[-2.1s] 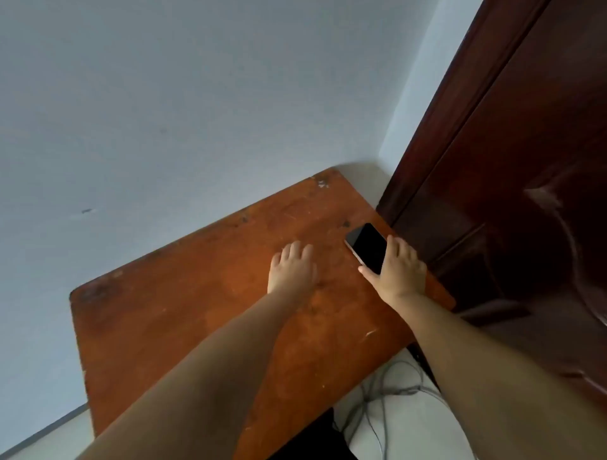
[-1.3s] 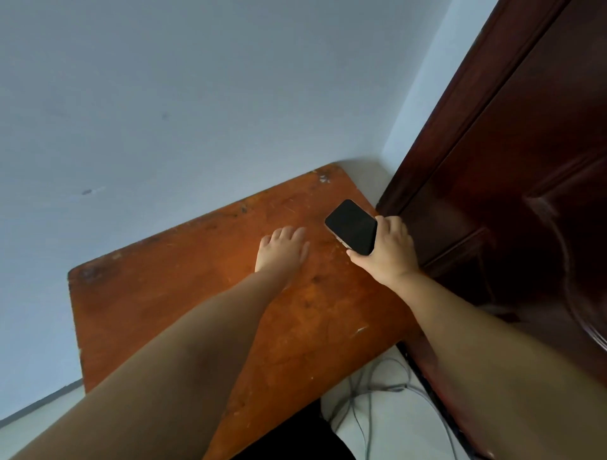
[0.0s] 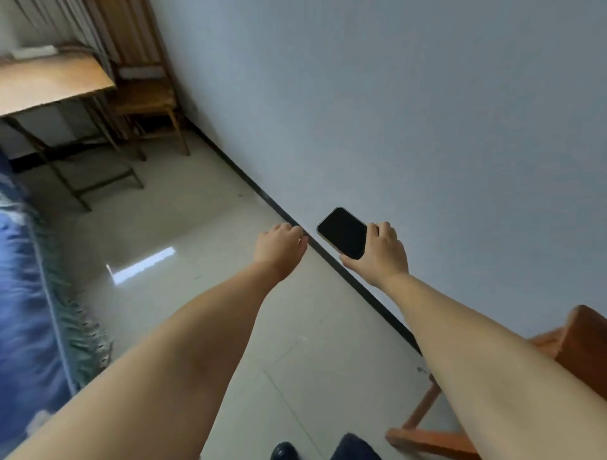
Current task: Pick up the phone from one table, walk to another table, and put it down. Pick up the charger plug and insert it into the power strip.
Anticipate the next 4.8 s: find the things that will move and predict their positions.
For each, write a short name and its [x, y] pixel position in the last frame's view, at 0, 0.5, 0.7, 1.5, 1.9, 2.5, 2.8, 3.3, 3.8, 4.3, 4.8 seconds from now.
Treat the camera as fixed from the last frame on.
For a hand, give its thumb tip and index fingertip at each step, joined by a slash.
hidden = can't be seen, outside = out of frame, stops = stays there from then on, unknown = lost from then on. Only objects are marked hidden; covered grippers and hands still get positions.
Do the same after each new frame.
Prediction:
black smartphone: [347, 235] [222, 172] [168, 154] [52, 75] [9, 47] [28, 35] [51, 48] [64, 67] stops
left hand: [302, 234]/[297, 238] [186, 187]/[181, 192] [132, 173]/[128, 181] [16, 82]/[18, 93] outside outside [17, 54]/[19, 60] [36, 75]/[34, 74] [35, 73]/[33, 71] outside outside
right hand: [340, 255]/[368, 235] [224, 190]/[238, 166] [175, 174]/[184, 151] [62, 93]/[73, 78] [18, 64]/[30, 51] [30, 45]/[46, 38] [49, 55]/[65, 51] [61, 71]/[74, 66] [53, 64]/[65, 59] outside outside

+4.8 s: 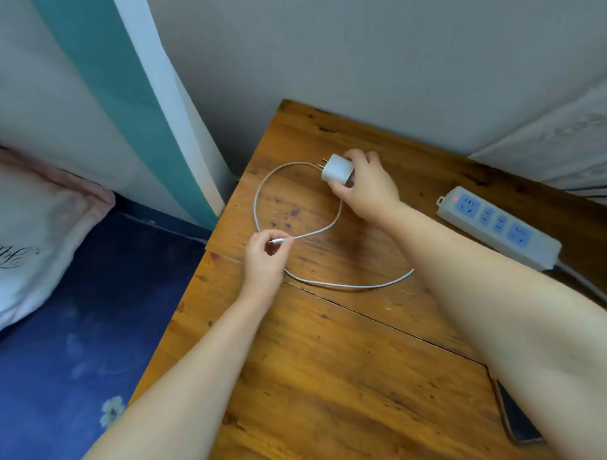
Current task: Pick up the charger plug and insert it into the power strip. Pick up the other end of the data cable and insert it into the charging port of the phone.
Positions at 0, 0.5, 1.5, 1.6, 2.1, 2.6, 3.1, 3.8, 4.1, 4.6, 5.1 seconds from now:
black smartphone: [517, 410] [517, 410] [517, 410] [517, 410] [517, 410] [517, 410] [505, 373] [379, 273] [378, 275] [391, 279] [405, 292]
white charger plug: [338, 170] [528, 229] hidden hidden [522, 216] stops
white charging cable: [318, 232] [456, 289] [458, 283] [461, 284] [498, 271] [527, 282] [540, 283] [491, 293] [488, 295] [484, 294] [482, 288]
left hand: [292, 239]/[293, 239] [413, 177]/[420, 162] [441, 239]/[451, 236] [445, 244]/[452, 243] [518, 321]/[523, 326] [496, 384]/[502, 366] [488, 360]/[487, 355] [359, 272]/[362, 255] [361, 275]/[361, 255] [373, 278]/[373, 256] [386, 289]/[391, 263]
right hand: [330, 181]/[344, 157] [518, 241]/[531, 218] [508, 227]/[510, 205] [509, 228]/[511, 206] [518, 329]/[501, 319] [562, 371]/[551, 374] [557, 366]/[541, 372] [409, 344]/[382, 353] [409, 350]/[383, 367] [415, 351]/[394, 373] [402, 364]/[380, 376]

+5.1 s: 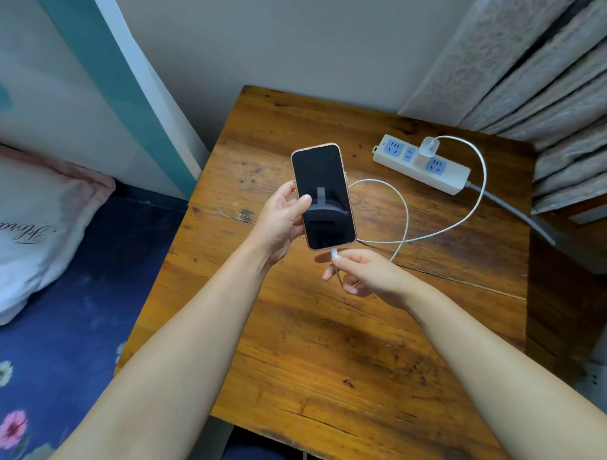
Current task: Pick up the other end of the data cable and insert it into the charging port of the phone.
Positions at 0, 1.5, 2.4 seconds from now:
black smartphone: [323, 196] [298, 216] [258, 211]
white charging cable: [408, 211] [398, 234] [398, 234]
left hand: [311, 197]/[314, 180] [273, 204]/[290, 200] [211, 167]/[236, 183]
right hand: [330, 253]/[319, 269] [319, 217]/[308, 217] [274, 204]/[270, 206]

